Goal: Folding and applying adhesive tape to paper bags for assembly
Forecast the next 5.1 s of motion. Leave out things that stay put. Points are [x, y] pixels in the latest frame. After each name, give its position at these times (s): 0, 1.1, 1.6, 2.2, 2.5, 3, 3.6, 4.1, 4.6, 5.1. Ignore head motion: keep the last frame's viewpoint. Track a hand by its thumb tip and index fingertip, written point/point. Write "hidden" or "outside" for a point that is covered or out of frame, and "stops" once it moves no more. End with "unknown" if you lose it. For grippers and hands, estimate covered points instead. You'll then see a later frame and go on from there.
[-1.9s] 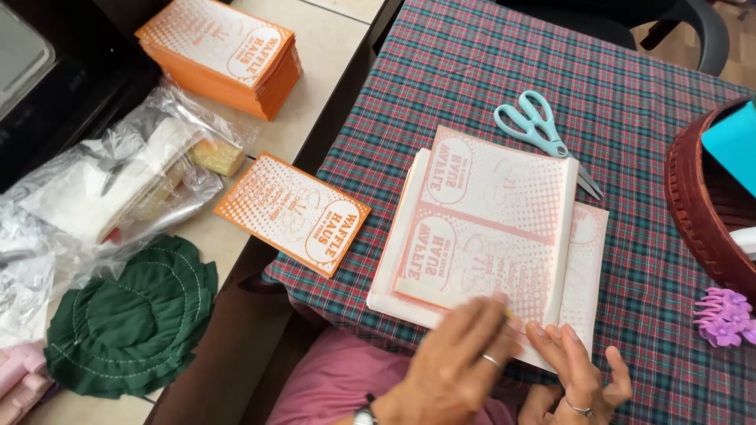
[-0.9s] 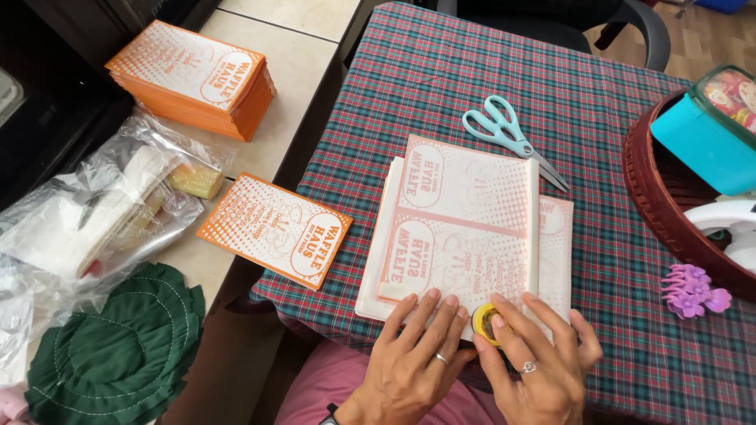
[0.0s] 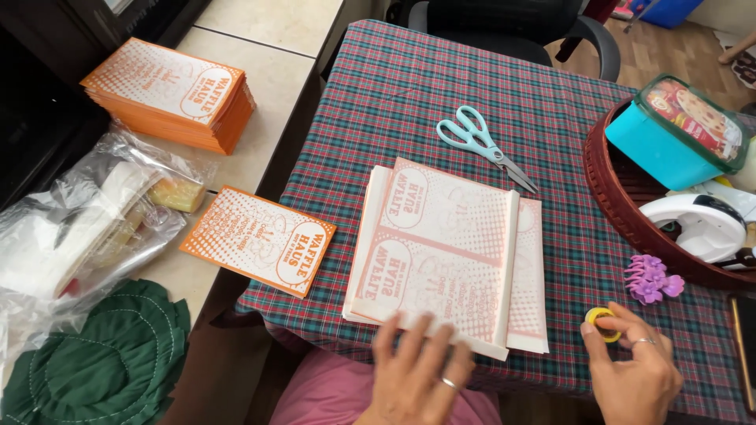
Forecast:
orange and white Waffle Haus paper bag: [439, 254] [421, 387] [414, 392] [440, 397] [449, 397] [451, 401] [489, 391] [466, 250] [455, 246] [455, 247]
left hand: [471, 352]/[465, 347] [504, 405]/[507, 401] [490, 388]/[495, 382] [460, 353]/[459, 358] [463, 366]/[463, 356] [464, 373]/[464, 360] [507, 368]/[510, 373] [426, 308]/[426, 304] [414, 309]/[422, 305] [426, 302]/[409, 313]
right hand: [590, 325]/[600, 323] [501, 401]/[496, 385] [489, 411]/[486, 392] outside outside/[515, 423] outside/[517, 422] [545, 377]/[563, 360] [502, 321]/[498, 316] [491, 321]/[479, 311] [493, 320]/[476, 310]

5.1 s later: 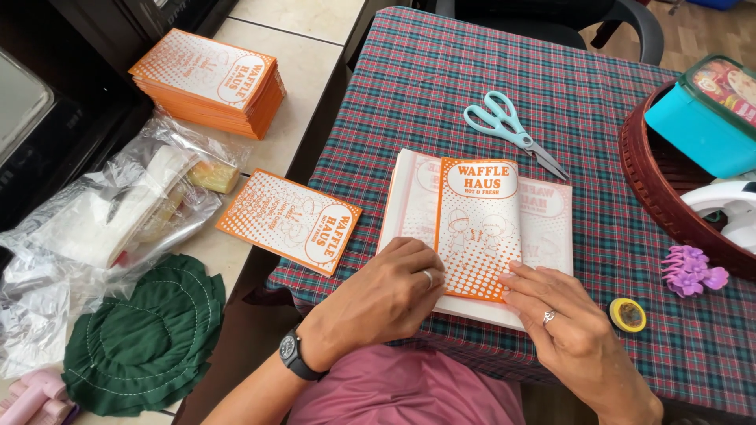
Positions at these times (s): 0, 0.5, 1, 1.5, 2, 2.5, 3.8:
small round yellow cap: [627, 315] [627, 315] [627, 315] [630, 317] [557, 281] [554, 282] [485, 284]
left hand: [449, 284]/[431, 294] [442, 273]/[456, 256] [442, 273]/[456, 257] [442, 274]/[458, 255] [450, 275]/[465, 263] [453, 276]/[466, 265] [442, 284]/[456, 240]
right hand: [517, 305]/[500, 295] [513, 304]/[503, 290] [517, 305]/[503, 290] [609, 318]/[613, 299] [540, 301]/[544, 295] [535, 306]/[542, 290] [472, 311]/[476, 295]

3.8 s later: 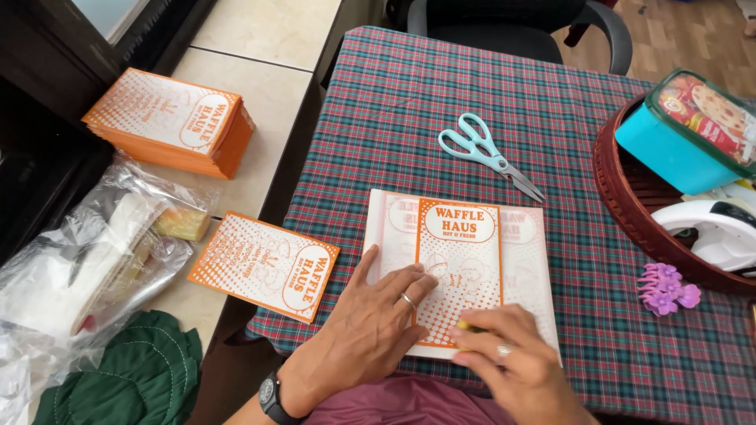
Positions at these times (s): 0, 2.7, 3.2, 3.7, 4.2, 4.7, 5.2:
small round yellow cap: [465, 326] [638, 342] stops
orange and white Waffle Haus paper bag: [458, 274] [261, 270] stops
left hand: [423, 329]/[434, 284] [410, 352]/[392, 314] [388, 350]/[372, 314] [384, 353]/[372, 321] [384, 352]/[372, 327] [386, 351]/[371, 338] [385, 351]/[371, 337]

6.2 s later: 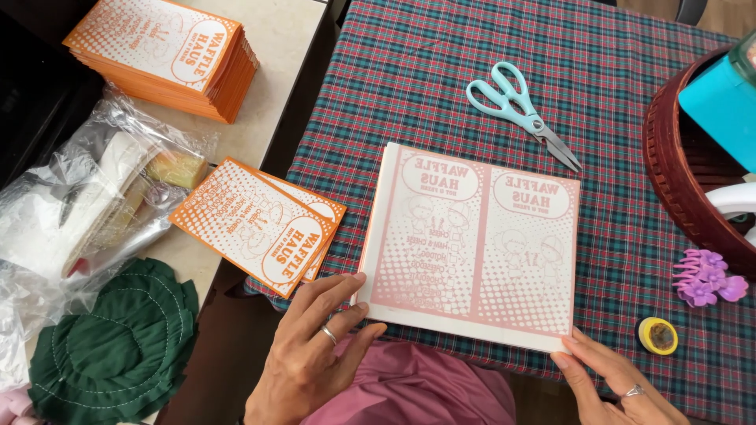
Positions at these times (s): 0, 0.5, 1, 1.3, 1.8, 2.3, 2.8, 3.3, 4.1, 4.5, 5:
left hand: [382, 326]/[366, 313] [382, 321]/[364, 315] [382, 322]/[364, 317] [379, 321]/[362, 314] [391, 325]/[375, 309] [389, 321]/[380, 306] [387, 313]/[382, 301] [401, 319]/[380, 308] [385, 307]/[368, 300] [378, 298]/[374, 301] [389, 311]/[369, 311]
right hand: [562, 347]/[565, 328] [542, 352]/[555, 334] [480, 339]/[485, 327] [481, 342]/[485, 325] [484, 333]/[486, 323] [484, 336]/[486, 325] [484, 335]/[486, 325] [493, 322]/[493, 319] [484, 319]/[485, 315] stops

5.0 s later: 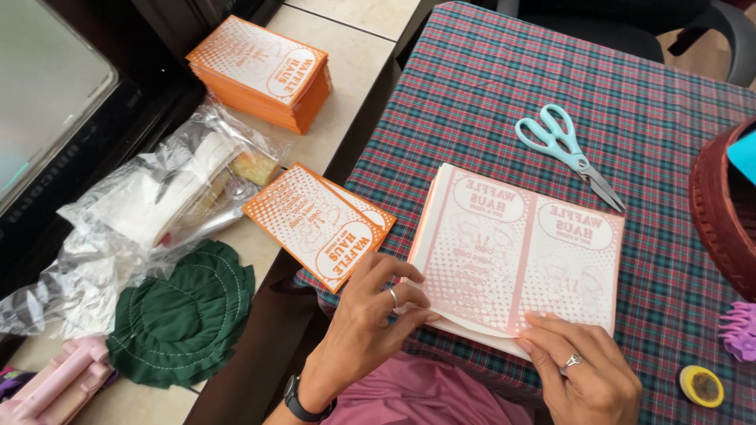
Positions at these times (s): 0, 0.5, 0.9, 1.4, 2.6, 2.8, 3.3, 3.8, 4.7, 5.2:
left hand: [438, 309]/[421, 306] [430, 313]/[418, 304] [431, 300]/[417, 296] [432, 296]/[411, 298] [419, 295]/[452, 299] [442, 316]/[449, 303] [442, 346]/[473, 314] [461, 343]/[511, 326] [466, 334]/[542, 333] [462, 329]/[542, 331]
right hand: [521, 332]/[523, 326] [520, 341]/[523, 333] [524, 333]/[529, 330] [523, 337]/[523, 326] [521, 339]/[523, 328] [521, 337]/[524, 328] [532, 337]/[541, 336] [552, 345]/[553, 343] [573, 349]/[577, 347] [597, 354]/[611, 350]

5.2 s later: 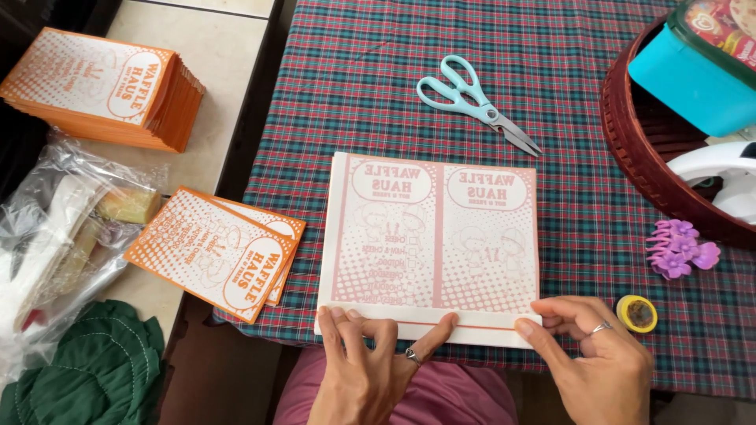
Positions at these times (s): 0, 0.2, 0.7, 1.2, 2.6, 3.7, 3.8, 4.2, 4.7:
small round yellow cap: [637, 314] [637, 314] [633, 312] [617, 317] [528, 334] [406, 322] [442, 324] [374, 311] [354, 308]
left hand: [381, 331]/[457, 315] [362, 325]/[457, 317] [369, 329]/[455, 315] [365, 326]/[455, 314] [396, 342]/[454, 314] [397, 350]/[384, 313] [400, 355]/[390, 315] [402, 358]/[385, 311] [360, 338]/[363, 329]
right hand: [524, 317]/[537, 309] [563, 319]/[568, 307] [610, 313]/[623, 301] [594, 322]/[611, 312] [505, 342]/[512, 326] [392, 340]/[405, 294] [422, 347]/[443, 289] [378, 330]/[392, 288] [420, 335]/[416, 320]

